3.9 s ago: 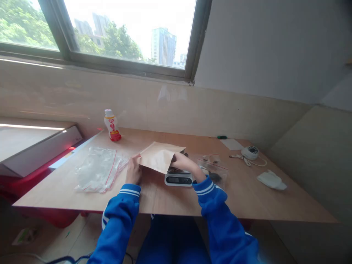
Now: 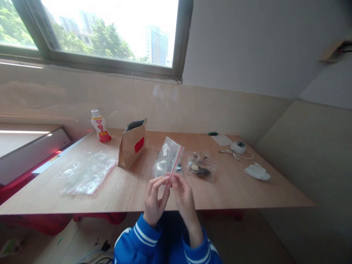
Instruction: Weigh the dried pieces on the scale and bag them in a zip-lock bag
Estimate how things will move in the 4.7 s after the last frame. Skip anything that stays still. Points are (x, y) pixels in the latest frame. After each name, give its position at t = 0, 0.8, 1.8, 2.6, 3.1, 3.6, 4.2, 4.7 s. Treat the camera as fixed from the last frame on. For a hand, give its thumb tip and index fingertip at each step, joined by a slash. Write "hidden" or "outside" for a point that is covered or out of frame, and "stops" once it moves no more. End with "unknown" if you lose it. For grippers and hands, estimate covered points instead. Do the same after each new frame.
clear zip-lock bag with red seal: (168, 159) (164, 161) (151, 161) (151, 163) (151, 164) stops
heap of dark brown dried pieces: hidden hidden (166, 159) (168, 162) (172, 156) (155, 161) (151, 172) (151, 172)
left hand: (166, 187)/(168, 178) (151, 176)/(149, 176) (145, 171)/(142, 170) (144, 170)/(140, 170) (145, 170)/(141, 170) (148, 171)/(145, 169) (147, 171)/(143, 170) (146, 174)/(143, 172)
right hand: (172, 178)/(166, 175) (173, 164)/(173, 171) (175, 153)/(173, 149) (163, 168)/(163, 163) (167, 155)/(167, 151) (155, 150)/(154, 157) (160, 158)/(161, 154) (166, 157)/(164, 157)

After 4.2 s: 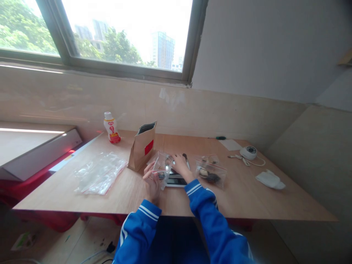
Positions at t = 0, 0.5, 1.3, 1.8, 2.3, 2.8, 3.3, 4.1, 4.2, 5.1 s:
clear zip-lock bag with red seal: (163, 169) (163, 168) (162, 169) (162, 169) (162, 169) (164, 171) (171, 177) (173, 182) (173, 182) (176, 184)
dark dried piece: (185, 157) (185, 157) (185, 157) (184, 159) (161, 167) hidden hidden hidden hidden hidden
heap of dark brown dried pieces: (161, 175) (161, 174) (161, 176) (161, 177) (160, 177) (163, 178) (171, 182) (173, 187) (173, 187) (176, 188)
left hand: (157, 174)/(154, 172) (157, 176)/(153, 175) (155, 174)/(154, 171) (155, 175)/(153, 173) (155, 175)/(152, 173) (156, 176)/(157, 170) (153, 170)/(151, 162) (154, 170)/(155, 169) (154, 170)/(155, 169) (159, 171)/(157, 173)
right hand: (168, 160)/(169, 157) (174, 160)/(173, 160) (177, 154)/(172, 153) (187, 160)/(183, 158) (173, 157)/(168, 154) (163, 172)/(163, 163) (181, 172)/(175, 171) (189, 176)/(186, 175) (191, 176)/(186, 174) (194, 177)/(192, 177)

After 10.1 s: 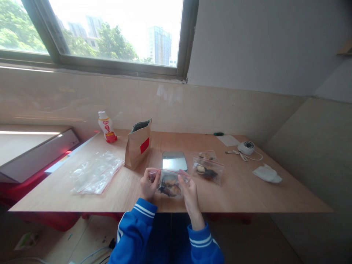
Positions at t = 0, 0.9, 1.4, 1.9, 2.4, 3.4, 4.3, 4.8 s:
heap of dark brown dried pieces: (170, 188) (171, 189) (170, 188) (170, 188) (169, 189) (168, 190) (168, 185) (179, 184)
left hand: (160, 173)/(157, 173) (162, 173)/(160, 172) (161, 174)/(159, 172) (163, 174)/(161, 169) (162, 174)/(161, 173) (165, 174)/(166, 175) (163, 173)/(163, 173) (152, 169)/(156, 175)
right hand: (180, 175)/(179, 171) (180, 176)/(178, 175) (179, 176)/(176, 175) (178, 177)/(177, 177) (174, 176)/(173, 174) (172, 174)/(171, 173) (175, 176)/(175, 172) (191, 174)/(189, 174)

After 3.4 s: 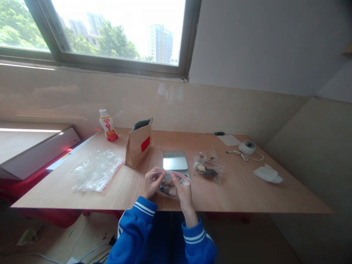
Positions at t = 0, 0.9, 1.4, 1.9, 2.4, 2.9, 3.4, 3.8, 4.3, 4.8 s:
brown paper pouch with red label: (139, 144) (139, 144) (139, 144) (139, 144) (139, 144) (138, 142) (143, 146) (150, 152) stops
clear zip-lock bag with red seal: (170, 184) (169, 181) (177, 178) (213, 175) (204, 160) (204, 164) stops
heap of dark brown dried pieces: (169, 188) (168, 184) (180, 183) (210, 180) (204, 165) (206, 167) stops
left hand: (166, 173)/(166, 174) (163, 171)/(163, 171) (153, 168)/(156, 174) (157, 169)/(159, 176) (146, 166)/(138, 162) (136, 160)/(129, 156) (133, 166)/(131, 155) stops
right hand: (173, 173)/(171, 172) (176, 175)/(176, 171) (192, 174)/(190, 173) (215, 169)/(231, 167) (198, 167)/(205, 157) (172, 174)/(172, 155) (153, 152)/(150, 139) (164, 151)/(156, 152) unknown

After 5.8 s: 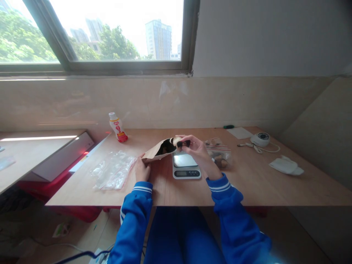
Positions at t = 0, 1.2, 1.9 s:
brown paper pouch with red label: (159, 150) (154, 143) (154, 143)
handful of tan and brown dried pieces: (181, 142) (184, 154) (182, 154)
right hand: (181, 147)/(180, 142) (190, 151)/(189, 143) (189, 153)/(188, 155)

